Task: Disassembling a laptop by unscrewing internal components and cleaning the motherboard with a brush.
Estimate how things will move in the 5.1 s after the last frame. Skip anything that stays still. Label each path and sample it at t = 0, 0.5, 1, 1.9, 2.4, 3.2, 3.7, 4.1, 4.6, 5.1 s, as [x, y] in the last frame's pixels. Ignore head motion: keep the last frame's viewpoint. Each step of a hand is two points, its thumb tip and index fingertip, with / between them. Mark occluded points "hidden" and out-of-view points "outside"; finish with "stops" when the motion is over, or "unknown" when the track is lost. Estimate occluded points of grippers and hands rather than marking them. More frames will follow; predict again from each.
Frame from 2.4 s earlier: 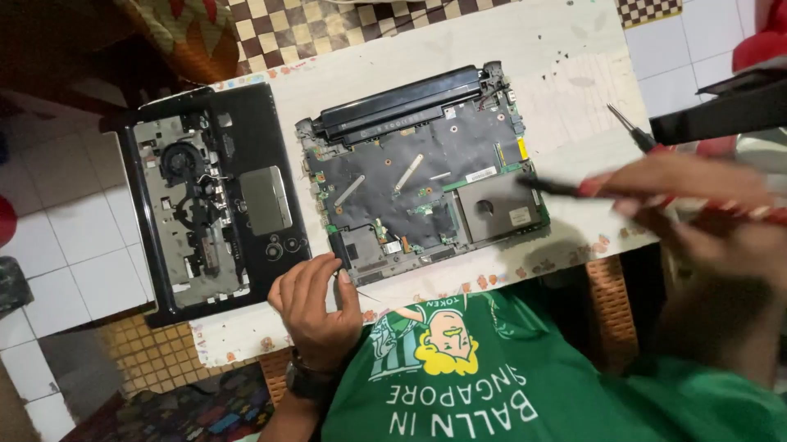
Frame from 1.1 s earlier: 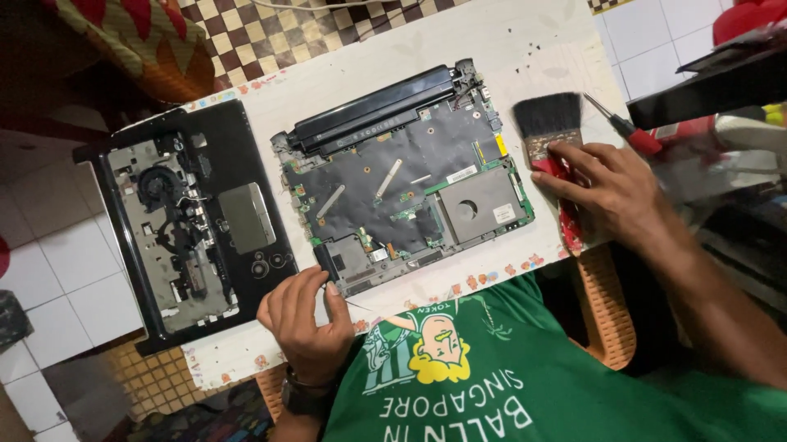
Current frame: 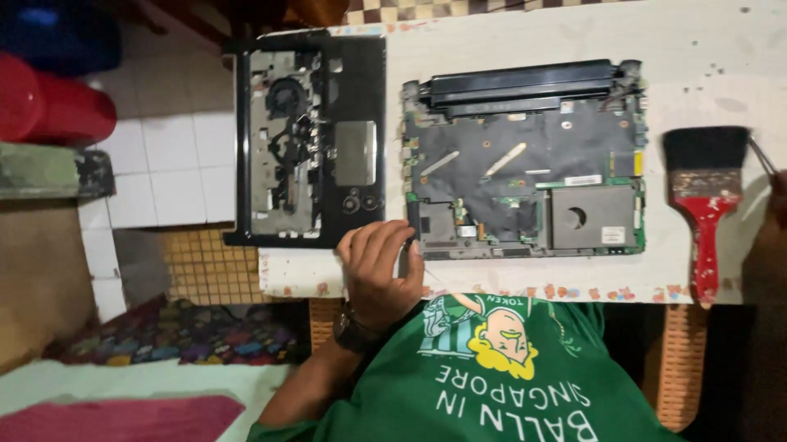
red and black screwdriver: [772, 174] [745, 183] [708, 195] [618, 227] [595, 247] [573, 244] [570, 243] [563, 242] [552, 235] [536, 233]
left hand: [411, 245]/[414, 233] [424, 244]/[417, 227] [446, 202]/[457, 160] [443, 196]/[453, 177] [489, 257]/[502, 227] [494, 269]/[511, 234] [493, 268]/[510, 234] [493, 268]/[511, 234] [511, 247]/[525, 219] [515, 227]/[516, 238]

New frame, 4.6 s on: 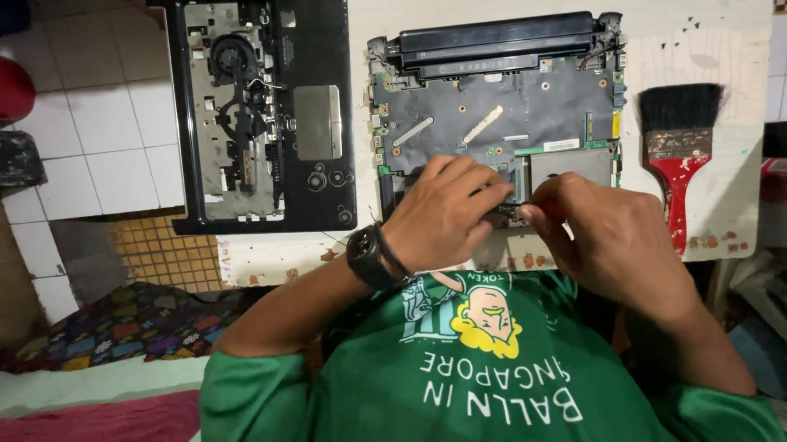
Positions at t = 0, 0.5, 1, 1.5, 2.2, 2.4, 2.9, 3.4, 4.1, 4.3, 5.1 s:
red and black screwdriver: [541, 210] [522, 208] [520, 208] [526, 220] [519, 210] [527, 213] [533, 203] stops
left hand: [494, 223]/[508, 193] [498, 201]/[499, 212] [498, 205]/[498, 211] [517, 221]/[515, 204] [529, 257]/[519, 208] [519, 211]/[508, 210] [530, 209]/[507, 203] [538, 214]/[520, 204] [528, 212]/[529, 198] [534, 211]/[520, 195] [533, 208]/[525, 197]
right hand: [526, 214]/[547, 201] [523, 211]/[534, 203] [525, 220]/[529, 200] [526, 229]/[537, 210] [555, 230]/[527, 201] [533, 232]/[554, 196] [532, 219]/[553, 187] [536, 212]/[553, 192] [569, 214]/[552, 171] [537, 214]/[554, 184] [543, 214]/[550, 168]

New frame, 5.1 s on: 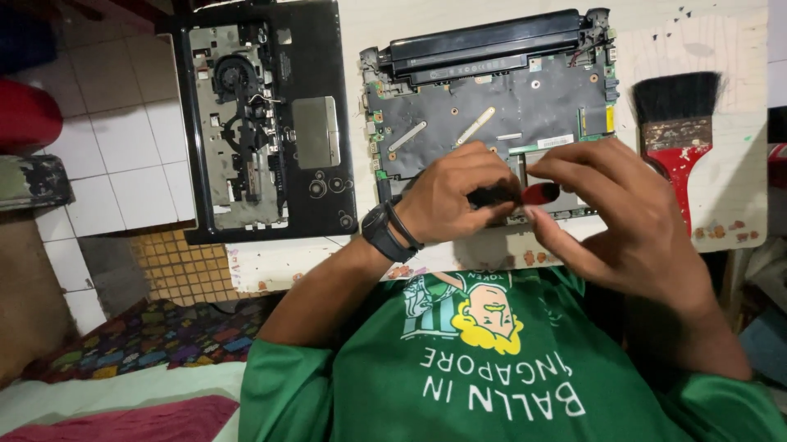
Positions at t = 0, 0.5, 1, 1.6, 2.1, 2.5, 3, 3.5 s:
red and black screwdriver: [521, 195] [522, 191] [674, 137] [658, 138] outside outside outside [666, 84]
left hand: [523, 205]/[515, 195] [522, 202]/[514, 190] [516, 191]/[509, 154] [564, 161]/[562, 151] [633, 87]/[614, 88] [639, 34]/[656, 43] outside/[680, 0] [694, 81]/[679, 66]
right hand: [527, 211]/[532, 166] [528, 204]/[532, 172] [743, 116]/[745, 109] [719, 119]/[715, 113] outside outside outside [717, 109]/[709, 111]

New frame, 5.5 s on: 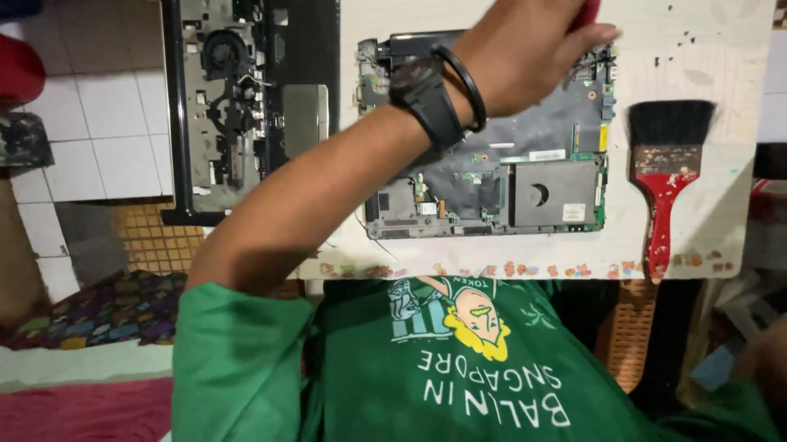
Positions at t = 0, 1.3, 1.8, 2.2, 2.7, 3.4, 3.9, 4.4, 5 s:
red and black screwdriver: hidden [336, 68] [341, 98] [346, 153] [363, 185] stops

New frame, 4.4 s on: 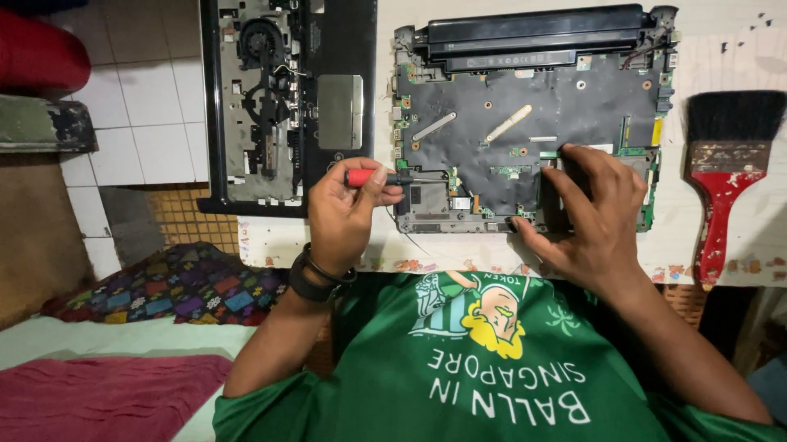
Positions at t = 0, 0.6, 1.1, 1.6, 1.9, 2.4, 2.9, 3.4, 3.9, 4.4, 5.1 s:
red and black screwdriver: [396, 179] [394, 178] [397, 181] [404, 136] [509, 17] [529, 21] [528, 18] hidden hidden hidden [572, 27]
left hand: [382, 173]/[382, 169] [378, 171]/[379, 169] [389, 176]/[386, 171] [427, 141]/[401, 117] [543, 33]/[506, 23] [565, 39]/[524, 26] [563, 34]/[522, 24] [570, 50]/[562, 24] [593, 39]/[575, 19] [587, 46]/[562, 31] [600, 35]/[525, 50]

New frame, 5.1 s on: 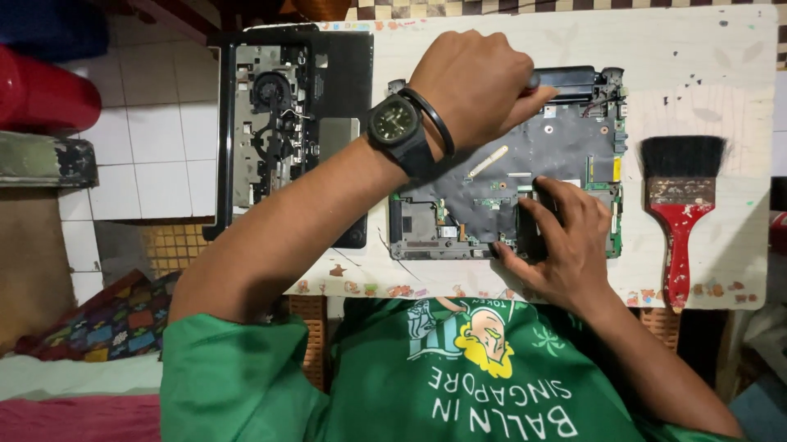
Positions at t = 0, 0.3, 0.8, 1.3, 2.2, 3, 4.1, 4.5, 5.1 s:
red and black screwdriver: [532, 82] hidden hidden hidden hidden hidden hidden [545, 64] [541, 126]
left hand: [555, 89]/[496, 99] [556, 85]/[539, 69] [579, 89]/[521, 75] [570, 83]/[544, 64] [589, 88]/[534, 71] [553, 100]/[553, 25] [588, 76]/[525, 65] [565, 52]/[522, 72] [595, 63]/[517, 75]
right hand: [496, 245]/[524, 199] [497, 246]/[524, 200] [497, 247]/[523, 199] [496, 247]/[524, 198] [497, 246]/[524, 200] [496, 246]/[522, 199] [496, 247]/[522, 200] [495, 245]/[521, 199] [532, 231]/[552, 187]

